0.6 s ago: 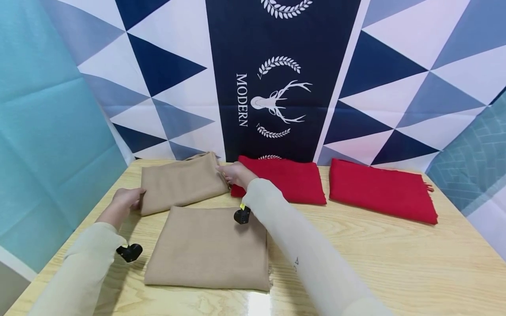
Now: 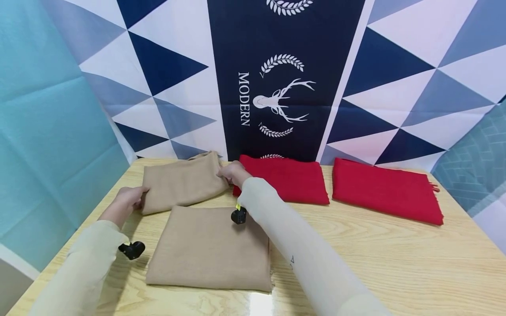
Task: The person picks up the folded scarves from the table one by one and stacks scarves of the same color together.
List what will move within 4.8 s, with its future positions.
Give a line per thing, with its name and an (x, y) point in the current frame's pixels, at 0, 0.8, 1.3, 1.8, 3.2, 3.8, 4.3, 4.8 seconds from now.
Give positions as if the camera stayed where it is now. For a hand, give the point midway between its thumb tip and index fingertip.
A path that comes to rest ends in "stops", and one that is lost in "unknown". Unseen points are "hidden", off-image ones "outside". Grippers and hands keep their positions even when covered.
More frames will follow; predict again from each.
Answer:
folded beige scarf: (183, 183) (182, 183) (183, 183) (183, 183) (186, 181) (187, 178) (192, 181) (196, 179)
left hand: (154, 191) (151, 192) (150, 192) (151, 191) (156, 180) (159, 176) (166, 176) (168, 173)
right hand: (230, 174) (225, 178) (230, 173) (227, 174) (228, 167) (232, 165) (236, 168) (241, 166)

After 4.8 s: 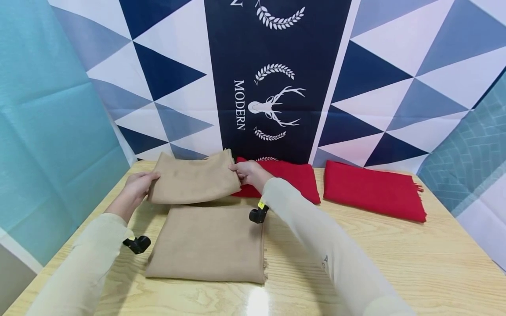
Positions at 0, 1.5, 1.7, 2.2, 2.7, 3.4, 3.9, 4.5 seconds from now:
folded beige scarf: (195, 180) (204, 180) (205, 180) (209, 182) (210, 183) (210, 185) stops
left hand: (167, 173) (179, 172) (180, 171) (183, 173) (184, 174) (183, 176) stops
right hand: (237, 168) (248, 169) (249, 170) (253, 172) (254, 175) (254, 177) stops

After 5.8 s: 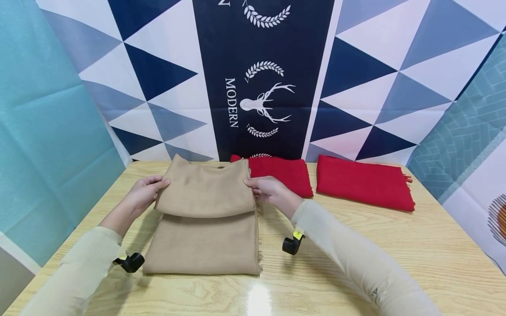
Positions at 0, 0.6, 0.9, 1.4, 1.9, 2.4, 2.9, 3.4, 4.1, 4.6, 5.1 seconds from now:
folded beige scarf: (207, 189) (207, 192) (209, 193) (209, 196) (208, 198) (206, 198) (207, 200) (207, 202) (207, 205) stops
left hand: (180, 180) (181, 184) (180, 186) (180, 188) (180, 189) (177, 189) (178, 191) (177, 193) (176, 196) stops
right hand: (252, 181) (253, 183) (254, 185) (255, 187) (253, 189) (253, 190) (254, 192) (255, 194) (255, 198) (257, 200) (256, 204)

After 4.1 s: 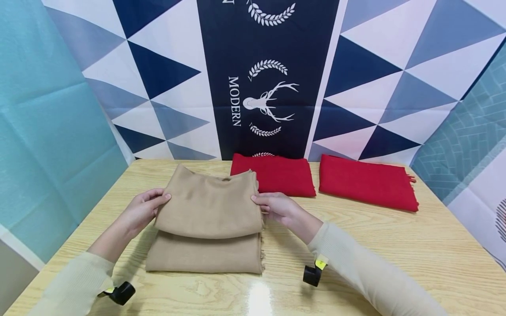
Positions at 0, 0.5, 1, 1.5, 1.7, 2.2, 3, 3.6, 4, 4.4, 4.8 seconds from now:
folded beige scarf: (210, 205) (212, 207) (211, 209) (210, 209) (208, 211) (207, 213) (207, 219) (206, 223) stops
left hand: (179, 195) (180, 196) (179, 198) (178, 199) (176, 201) (175, 201) (173, 208) (172, 213) (171, 216) (172, 221) (170, 220)
right hand: (258, 198) (260, 200) (259, 203) (258, 205) (258, 206) (257, 207) (256, 214) (258, 218) (259, 219) (262, 224) (259, 224)

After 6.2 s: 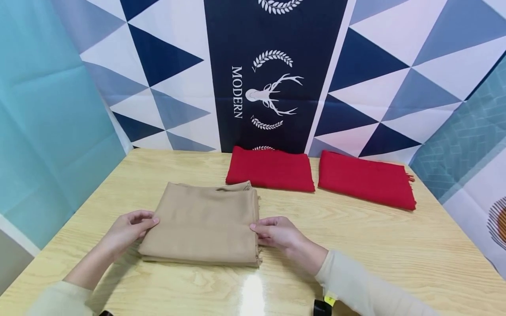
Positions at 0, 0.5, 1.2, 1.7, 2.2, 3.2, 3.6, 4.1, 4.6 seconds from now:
left hand: (166, 218) (167, 214) (181, 204) (201, 187) (213, 169) (229, 159) (234, 160) (240, 162) (240, 163)
right hand: (260, 228) (263, 227) (281, 218) (295, 200) (304, 188) (307, 169) (313, 166) stops

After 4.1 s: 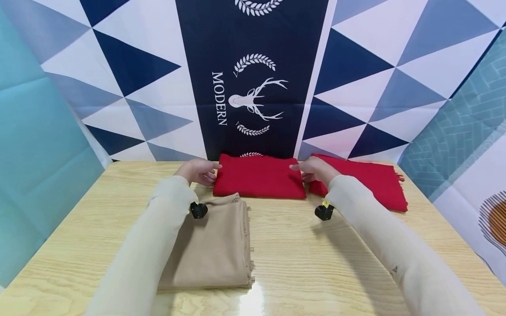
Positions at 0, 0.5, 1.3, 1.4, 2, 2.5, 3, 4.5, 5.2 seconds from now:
folded red scarf: (259, 176) (259, 176) (259, 176) (259, 175) (259, 176) (260, 175) (260, 171) (267, 169) (272, 168)
left hand: (226, 170) (227, 171) (227, 170) (228, 170) (233, 170) (232, 167) (230, 164) (232, 161) (234, 158)
right hand: (305, 167) (305, 171) (303, 168) (303, 168) (302, 168) (305, 165) (309, 160) (318, 154) (325, 152)

